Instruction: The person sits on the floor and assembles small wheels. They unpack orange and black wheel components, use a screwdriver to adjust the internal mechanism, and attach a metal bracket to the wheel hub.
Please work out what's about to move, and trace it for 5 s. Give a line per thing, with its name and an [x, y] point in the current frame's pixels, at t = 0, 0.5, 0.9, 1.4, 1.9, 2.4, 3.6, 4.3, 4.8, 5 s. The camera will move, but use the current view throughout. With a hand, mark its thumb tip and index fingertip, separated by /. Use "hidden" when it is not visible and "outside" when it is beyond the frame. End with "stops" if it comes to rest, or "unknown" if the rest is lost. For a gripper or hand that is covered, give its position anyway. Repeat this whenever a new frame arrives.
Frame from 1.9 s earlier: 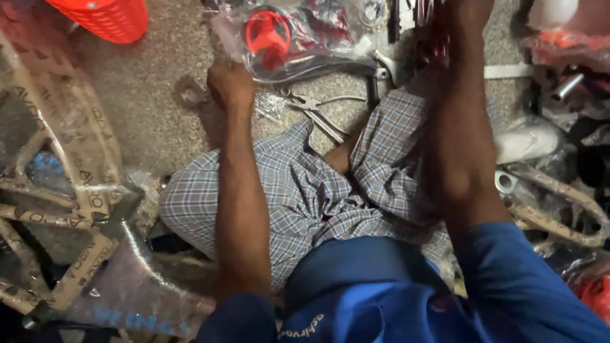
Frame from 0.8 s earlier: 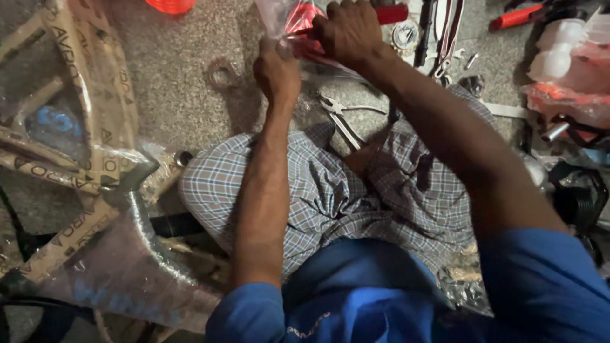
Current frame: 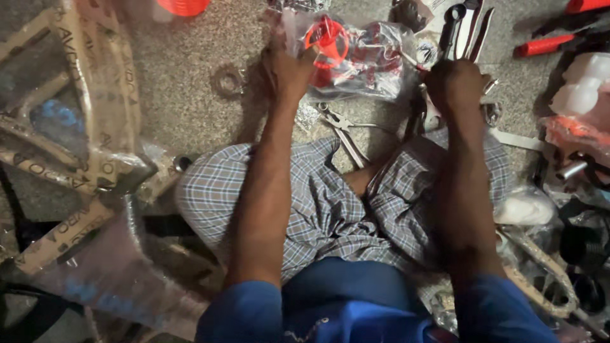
clear plastic bag with red print: [351, 57] [360, 51] [360, 79] [360, 77] [357, 81] [367, 84] [376, 78] [372, 73] [369, 80] [355, 78]
orange and black wheel: [326, 43] [340, 36] [333, 71] [336, 63] [335, 65] [338, 70] [347, 60] [345, 62] [330, 61] [288, 9]
orange and black wheel: [379, 48] [389, 43] [394, 71] [387, 65] [382, 71] [386, 76] [400, 69] [395, 61] [397, 66] [398, 67]
red-handled screwdriver: [427, 72] [476, 92] stops
black bent metal brackets: [355, 91] [411, 41] [370, 91] [387, 91] [402, 92] [411, 101] [556, 4] [536, 41] [534, 31] [534, 31]
left hand: [310, 48]/[285, 30] [306, 42]/[303, 39] [280, 41]/[280, 41] [305, 42]/[294, 27] [300, 78]/[296, 75] [316, 66]/[311, 63] [339, 72]/[329, 56] [328, 81]/[330, 52] [323, 59]/[319, 27] [274, 18]/outside
right hand: [418, 68]/[429, 67] [317, 88]/[323, 64] [331, 147]/[326, 140] [341, 94]/[346, 84] [313, 112]/[308, 91] [317, 106]/[319, 80] [603, 41]/[599, 4] [450, 31]/[455, 17] [390, 72]/[394, 40] [392, 80]/[405, 36]

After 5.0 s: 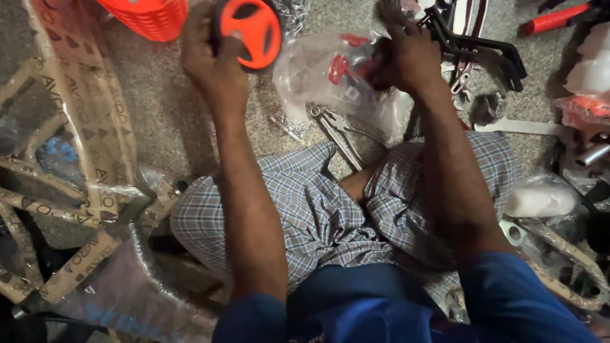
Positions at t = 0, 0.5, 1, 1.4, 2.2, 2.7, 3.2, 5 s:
clear plastic bag with red print: [338, 81] [327, 80] [319, 50] [325, 62] [347, 82] [379, 42] [340, 42] hidden
orange and black wheel: [248, 31] [246, 61] hidden hidden [239, 65] stops
orange and black wheel: [381, 65] [375, 67] [358, 59] [330, 69] [301, 94] [284, 93] stops
left hand: [240, 39]/[219, 8] [238, 47]/[219, 34] [254, 40]/[251, 33] [256, 46]/[257, 38] [315, 92]/[322, 47] [311, 46]/[317, 54] [298, 43]/[299, 29] [269, 50]/[267, 56]
right hand: [377, 79]/[385, 32] [368, 78]/[384, 40] [377, 78]/[373, 59] [380, 79]/[384, 83] [393, 71]/[405, 71] [460, 6]/outside [357, 73]/[368, 64] outside

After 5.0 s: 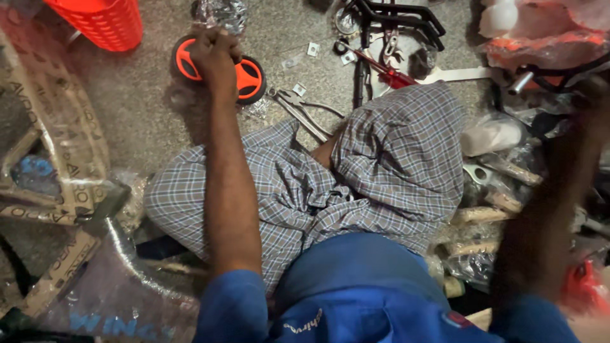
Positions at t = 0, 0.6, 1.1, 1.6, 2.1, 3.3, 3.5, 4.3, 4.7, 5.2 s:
small clear plastic packet: hidden hidden [295, 33] [290, 29] [297, 35] [294, 27] [293, 30] [295, 30] [288, 33] [277, 32]
left hand: [227, 31]/[227, 37] [258, 1]/outside [294, 43]/[289, 32] [284, 31]/[280, 14] [278, 23]/[277, 14] [291, 28]/[294, 29] [294, 31]/[296, 28] [296, 32]/[300, 33] [291, 35]/[288, 39] [286, 29]/[285, 32]
right hand: [595, 88]/[605, 77] [306, 61]/[302, 43] [302, 32]/[302, 45] [301, 25]/[306, 17] [304, 27]/[306, 30] [304, 29]/[305, 24] [302, 33]/[303, 22] [306, 28]/[310, 29] [308, 31]/[311, 40] [327, 13]/[326, 15]

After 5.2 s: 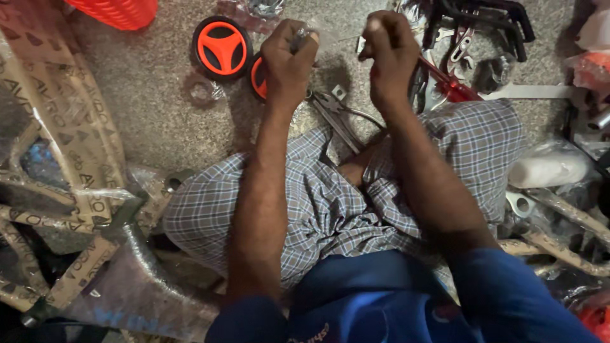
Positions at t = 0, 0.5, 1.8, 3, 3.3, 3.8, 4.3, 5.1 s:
small clear plastic packet: [305, 38] [328, 46] [305, 31] [366, 69] [318, 34] [334, 46] [313, 48] [321, 50]
left hand: [316, 35]/[314, 38] [334, 44]/[332, 35] [304, 30]/[302, 27] [352, 62]/[360, 46] [317, 29]/[319, 27] [330, 36]/[329, 38] [298, 36]/[307, 43] [294, 39]/[301, 38]
right hand: [372, 21]/[370, 20] [345, 40]/[342, 37] [414, 44]/[415, 32] outside [377, 60]/[374, 57] [336, 51]/[338, 47] [314, 81]/[317, 73] [332, 59]/[333, 46]

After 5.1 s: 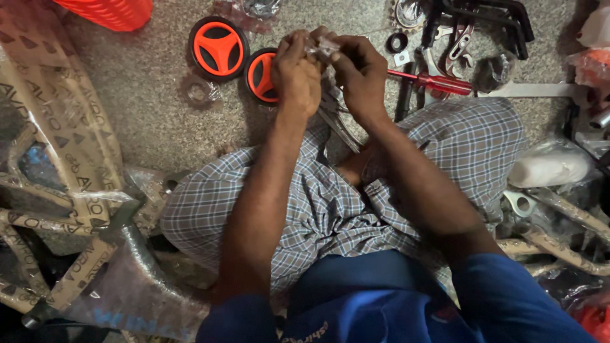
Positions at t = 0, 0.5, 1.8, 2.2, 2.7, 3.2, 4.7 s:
small clear plastic packet: [324, 48] [338, 57] [347, 49] [350, 46] [352, 44] [402, 11] [439, 24]
small metal washers: hidden hidden hidden hidden hidden [325, 64] [335, 56]
left hand: [297, 36]/[304, 35] [304, 33]/[333, 41] [337, 53]/[335, 36] [339, 48]/[339, 38] [338, 53]/[339, 51] [281, 27]/[324, 30] [289, 20]/[300, 16]
right hand: [335, 56]/[336, 44] [360, 56]/[353, 31] [361, 54]/[361, 40] [357, 43]/[359, 24] [365, 31]/[356, 19] [392, 13]/[389, 34] [460, 10]/[454, 12]

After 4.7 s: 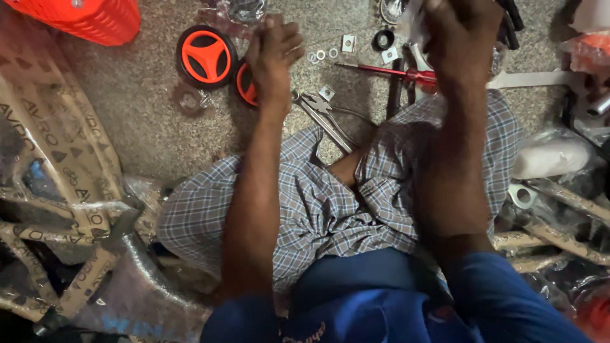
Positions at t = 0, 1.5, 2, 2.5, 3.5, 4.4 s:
orange and black wheel: [257, 82] [255, 52] [242, 38] [249, 37] [289, 52] [301, 64]
metal pliers: [330, 110] [330, 110] [324, 118] [305, 140] [343, 89] [371, 71]
left hand: [268, 26]/[280, 21] [276, 63]/[237, 21] [188, 36]/[203, 7] [189, 38]/[216, 5] [251, 49]/[279, 17] [251, 39]/[301, 16]
right hand: [435, 5]/[429, 8] [344, 67]/[343, 61] [326, 124]/[330, 110] [317, 145]/[307, 126] [357, 87]/[363, 86] [399, 76]/[409, 70]

